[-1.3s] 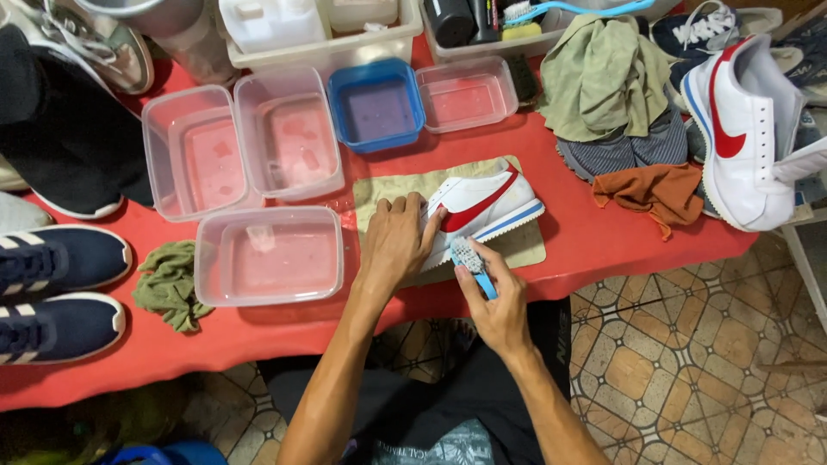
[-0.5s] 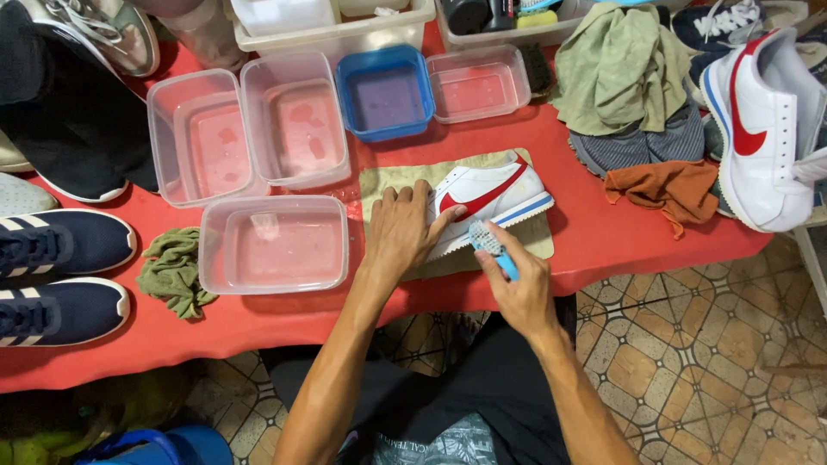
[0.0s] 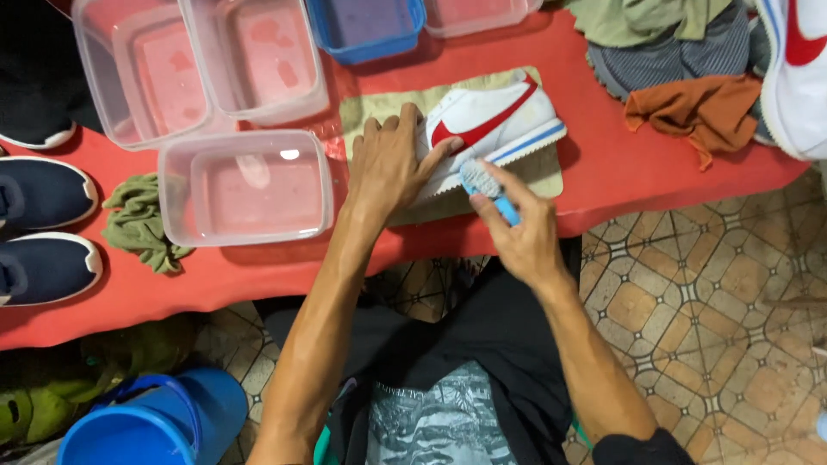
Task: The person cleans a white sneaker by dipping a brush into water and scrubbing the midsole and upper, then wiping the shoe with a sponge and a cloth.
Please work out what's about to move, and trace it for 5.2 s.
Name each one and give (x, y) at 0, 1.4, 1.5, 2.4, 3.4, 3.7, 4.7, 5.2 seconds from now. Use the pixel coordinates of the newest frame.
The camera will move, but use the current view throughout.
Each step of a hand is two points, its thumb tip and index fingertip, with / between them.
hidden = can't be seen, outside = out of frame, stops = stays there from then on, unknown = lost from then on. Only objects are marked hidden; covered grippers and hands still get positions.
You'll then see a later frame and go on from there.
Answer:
light blue scrub brush: (504, 205) (572, 167) (517, 192) (588, 154) (606, 155) (605, 153) (562, 185) (595, 158)
right hand: (464, 196)/(470, 164) (553, 145)/(571, 121) (487, 185)/(499, 148) (553, 141)/(569, 129) (574, 138)/(583, 128) (569, 132)/(578, 121) (516, 163)/(534, 145) (527, 157)/(537, 135)

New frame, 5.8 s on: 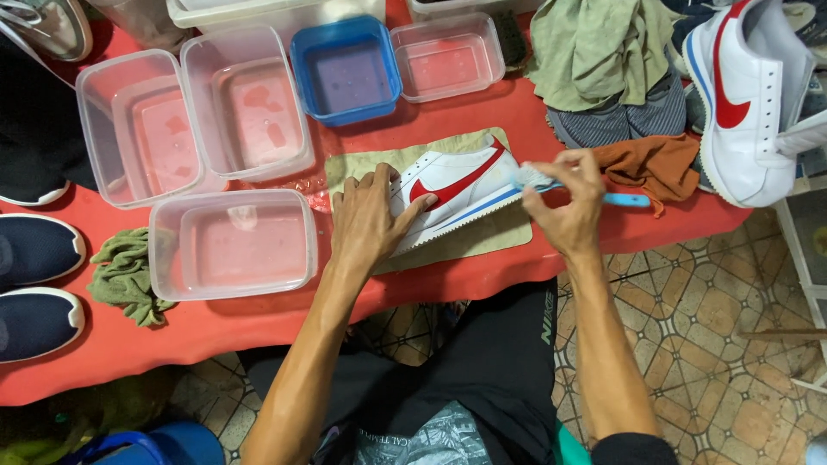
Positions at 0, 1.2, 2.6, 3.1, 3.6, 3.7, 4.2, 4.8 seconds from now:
white sneaker with red swoosh: (445, 191) (446, 197) (440, 197) (441, 199) (433, 206) (436, 208) (367, 242) (319, 327)
light blue scrub brush: (572, 191) (442, 265) (441, 272) (416, 270) (529, 228) (537, 228) (501, 253) (323, 122)
left hand: (432, 197)/(396, 184) (417, 202)/(407, 184) (423, 200)/(409, 180) (424, 201)/(412, 181) (388, 278)/(365, 198) (372, 268)/(369, 206) (370, 287)/(351, 192) (353, 376)/(295, 329)
right hand: (526, 188)/(531, 170) (396, 268)/(401, 237) (382, 281)/(380, 254) (355, 286)/(355, 266) (477, 233)/(522, 174) (492, 225)/(515, 191) (475, 219)/(464, 225) (296, 140)/(275, 95)

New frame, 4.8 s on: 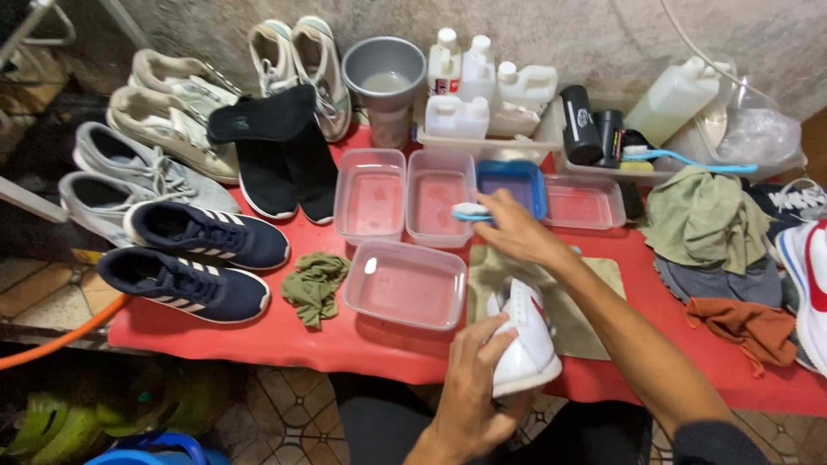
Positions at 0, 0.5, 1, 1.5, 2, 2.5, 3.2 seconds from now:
white sneaker with red swoosh: (523, 338) (504, 340) (517, 336) (532, 335) (549, 323) (591, 334) (605, 340)
light blue scrub brush: (498, 217) (479, 203) (512, 206) (518, 228) (632, 285) (653, 345) (683, 357)
left hand: (533, 387)/(514, 332) (506, 385)/(483, 337) (523, 379)/(498, 332) (539, 378)/(515, 327) (567, 356)/(552, 307) (615, 367)/(606, 315) (626, 381)/(626, 327)
right hand: (477, 224)/(468, 193) (440, 216)/(444, 213) (479, 193)/(477, 175) (492, 222)/(488, 207) (619, 301)/(608, 261) (636, 351)/(627, 328) (647, 370)/(654, 343)

